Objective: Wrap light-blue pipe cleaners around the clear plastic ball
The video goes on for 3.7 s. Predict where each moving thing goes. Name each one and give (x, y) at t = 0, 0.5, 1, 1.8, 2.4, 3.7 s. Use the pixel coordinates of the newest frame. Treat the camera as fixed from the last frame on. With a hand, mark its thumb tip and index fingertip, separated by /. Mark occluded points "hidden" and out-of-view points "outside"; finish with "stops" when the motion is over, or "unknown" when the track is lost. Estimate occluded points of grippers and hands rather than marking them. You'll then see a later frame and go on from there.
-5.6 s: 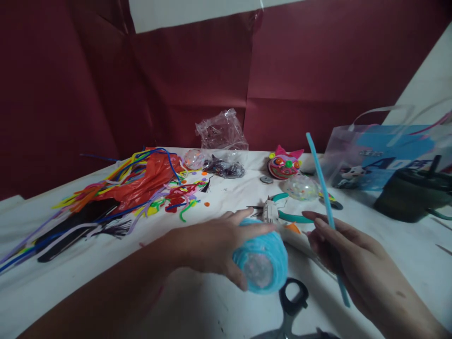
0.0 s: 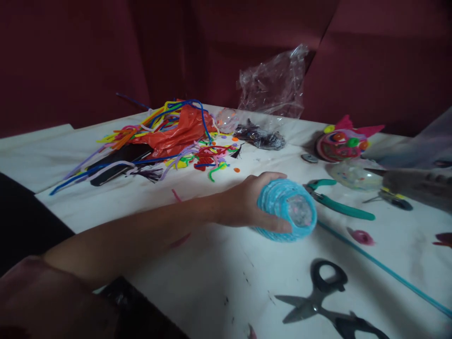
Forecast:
clear plastic ball wrapped in light-blue pipe cleaners: (285, 211) (271, 217) (266, 224) (252, 232) (256, 237) (304, 264)
white hot glue gun: hidden (361, 192) (351, 203) (337, 194) stops
left hand: (294, 233)/(287, 179) (275, 222)/(285, 189) (261, 232)/(278, 196) (241, 247)/(272, 208) (241, 249)/(276, 210) (293, 306)/(320, 217)

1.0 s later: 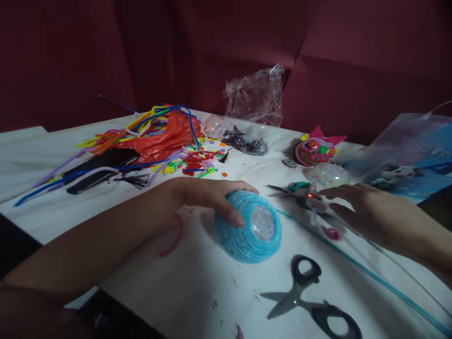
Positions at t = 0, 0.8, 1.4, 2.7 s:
clear plastic ball wrapped in light-blue pipe cleaners: (249, 227) (238, 235) (241, 239) (282, 261)
white hot glue gun: (319, 204) (306, 197) stops
left hand: (244, 234)/(261, 200) (227, 249)/(255, 211) (227, 252)/(259, 213) (273, 300)/(295, 217)

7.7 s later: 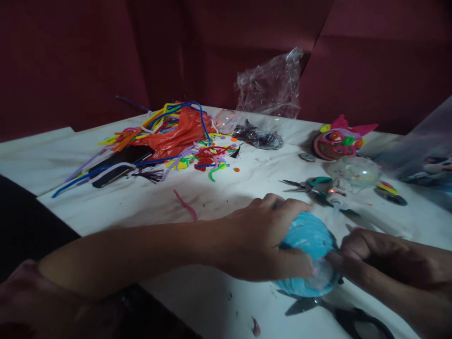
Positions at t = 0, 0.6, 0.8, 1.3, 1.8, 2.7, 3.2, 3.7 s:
clear plastic ball wrapped in light-blue pipe cleaners: (309, 253) (303, 253) (302, 253) (302, 253) (298, 253) (284, 256) (281, 258) (279, 254)
left hand: (315, 269)/(314, 208) (311, 252)/(311, 207) (317, 248)/(310, 208) (310, 248)/(309, 208) (329, 229)/(309, 210) (299, 270)/(296, 210) (301, 268)/(305, 217) (297, 264)/(302, 217)
right hand: (318, 235)/(343, 261) (328, 245)/(339, 269) (327, 249)/(340, 273) (326, 247)/(336, 273) (325, 245)/(331, 271) (307, 252)/(315, 278) unknown

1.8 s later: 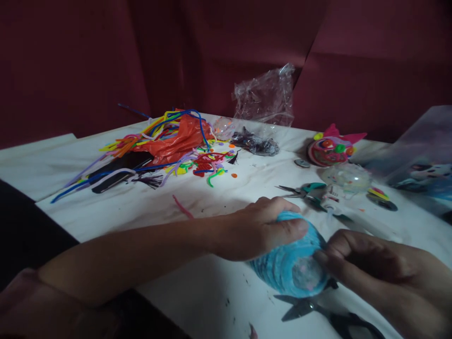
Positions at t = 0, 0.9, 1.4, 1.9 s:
clear plastic ball wrapped in light-blue pipe cleaners: (292, 256) (279, 260) (276, 261) (275, 257)
left hand: (318, 233)/(303, 215) (292, 272)/(290, 215) (294, 270)/(299, 221) (291, 266)/(296, 221)
right hand: (317, 248)/(325, 274) (300, 255)/(308, 280) unknown

